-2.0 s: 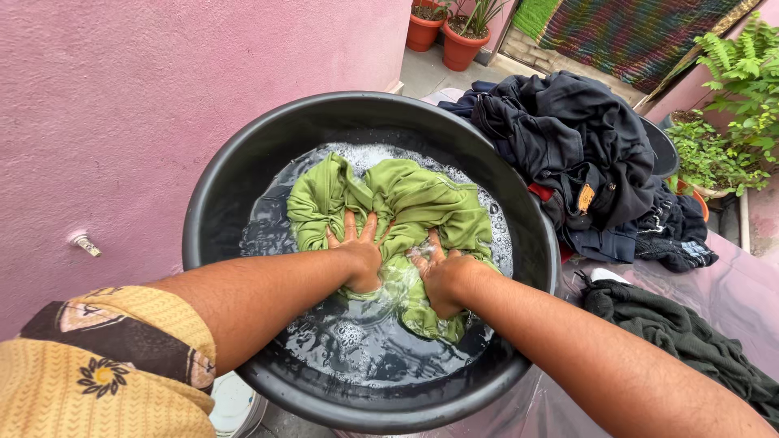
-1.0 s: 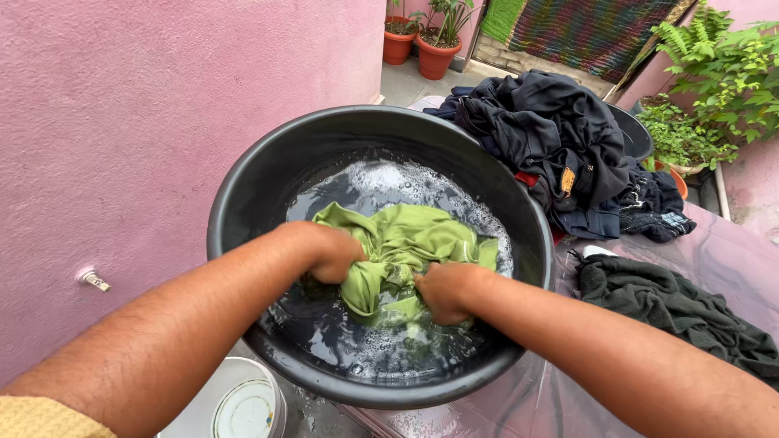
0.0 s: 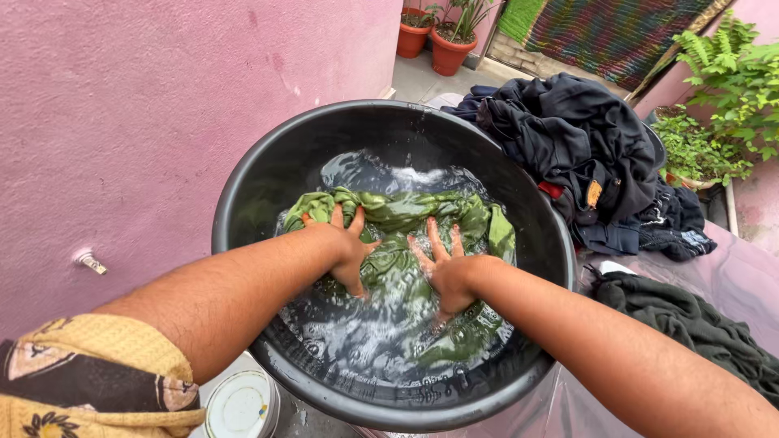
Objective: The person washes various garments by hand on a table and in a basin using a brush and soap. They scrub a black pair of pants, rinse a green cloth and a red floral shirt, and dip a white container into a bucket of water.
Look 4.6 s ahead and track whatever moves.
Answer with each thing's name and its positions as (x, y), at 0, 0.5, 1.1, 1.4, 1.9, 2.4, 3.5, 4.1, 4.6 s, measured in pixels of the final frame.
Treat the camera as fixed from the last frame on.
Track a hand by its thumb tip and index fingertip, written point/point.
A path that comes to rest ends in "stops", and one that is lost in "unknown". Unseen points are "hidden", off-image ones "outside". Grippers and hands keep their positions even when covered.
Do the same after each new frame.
light green cloth: (399, 249) (447, 239) (422, 255) (381, 250) (401, 236) (355, 324) stops
left hand: (364, 303)/(380, 240) (392, 234)/(387, 217) (386, 165)/(354, 189) (348, 338)/(368, 238) (383, 303)/(377, 252) (635, 327)/(681, 264) outside outside outside
right hand: (432, 329)/(416, 245) (524, 225)/(496, 207) (519, 179)/(523, 152) (459, 297)/(423, 235) (459, 298)/(422, 264) (710, 357)/(715, 312) unknown

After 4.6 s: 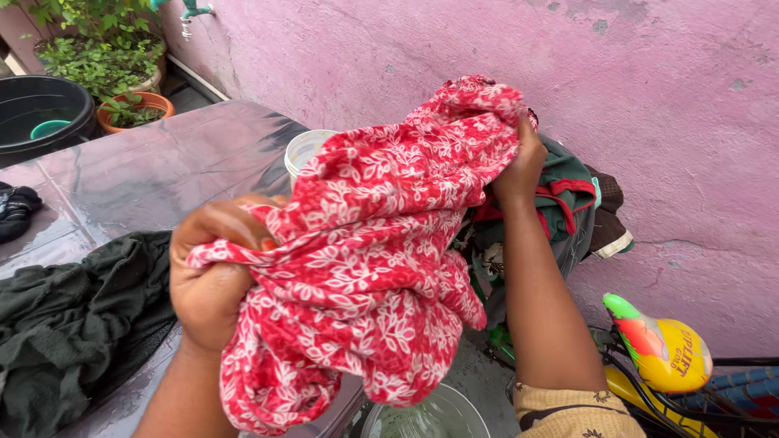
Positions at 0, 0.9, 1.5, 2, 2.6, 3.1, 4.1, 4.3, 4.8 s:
red floral shirt: (371, 243) hidden outside outside outside hidden hidden hidden hidden
dark green garment with red trim: (560, 195) (560, 195) (560, 195) (560, 195) (560, 195) (560, 195) (401, 311) (391, 341) (413, 339)
grey pants with white stripes: (575, 243) (575, 243) (575, 243) (575, 243) (575, 243) (575, 243) (575, 243) (547, 177) (544, 129)

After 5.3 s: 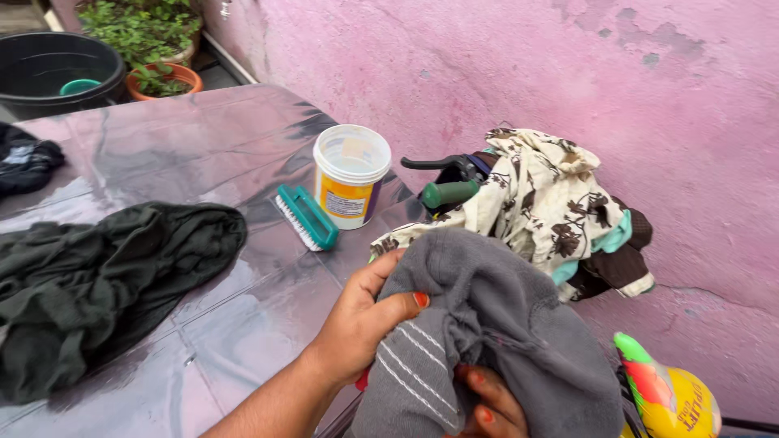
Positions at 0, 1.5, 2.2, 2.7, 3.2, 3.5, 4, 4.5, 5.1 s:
dark green garment with red trim: (363, 381) outside outside outside outside outside outside outside hidden
grey pants with white stripes: (487, 335) hidden outside outside hidden hidden hidden hidden hidden
white container with yellow label: (351, 178) (351, 178) (351, 178) (338, 178) outside outside outside outside outside

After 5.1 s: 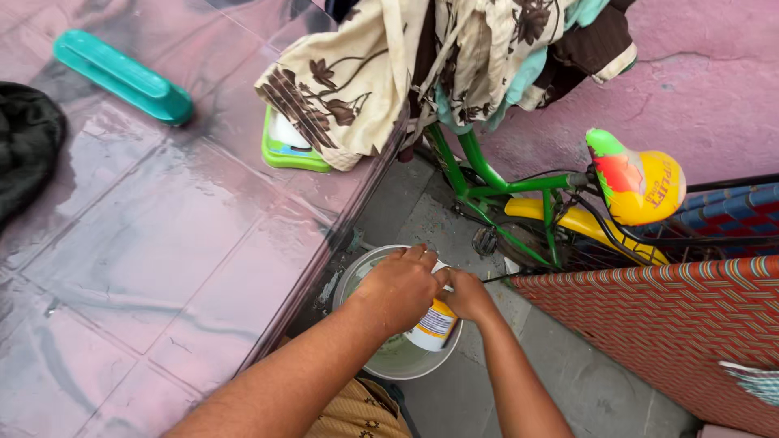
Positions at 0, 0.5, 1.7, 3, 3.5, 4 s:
white container with yellow label: (436, 316) (465, 342) (543, 302) hidden hidden hidden
left hand: (421, 299)/(438, 277) (462, 329)/(474, 314) (504, 235)/(514, 209) outside outside outside
right hand: (435, 294)/(435, 284) (474, 331)/(482, 330) (562, 379)/(542, 345) unknown

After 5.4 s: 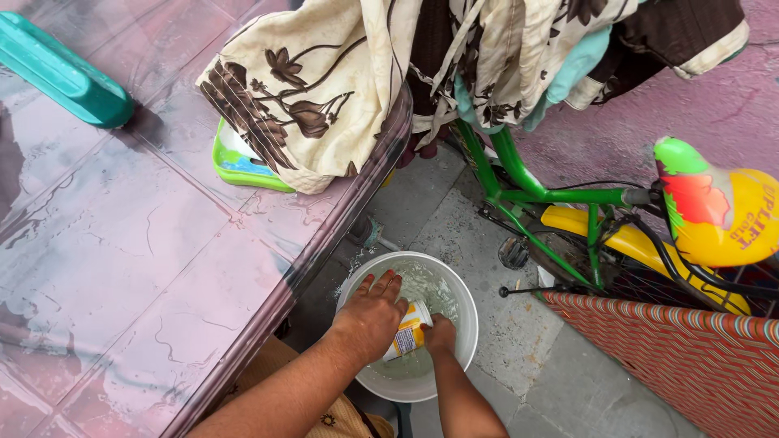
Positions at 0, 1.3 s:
white container with yellow label: (408, 331) (366, 335)
left hand: (386, 330)/(401, 300) (290, 295)/(300, 248)
right hand: (422, 323)/(430, 318) (421, 429)/(370, 400)

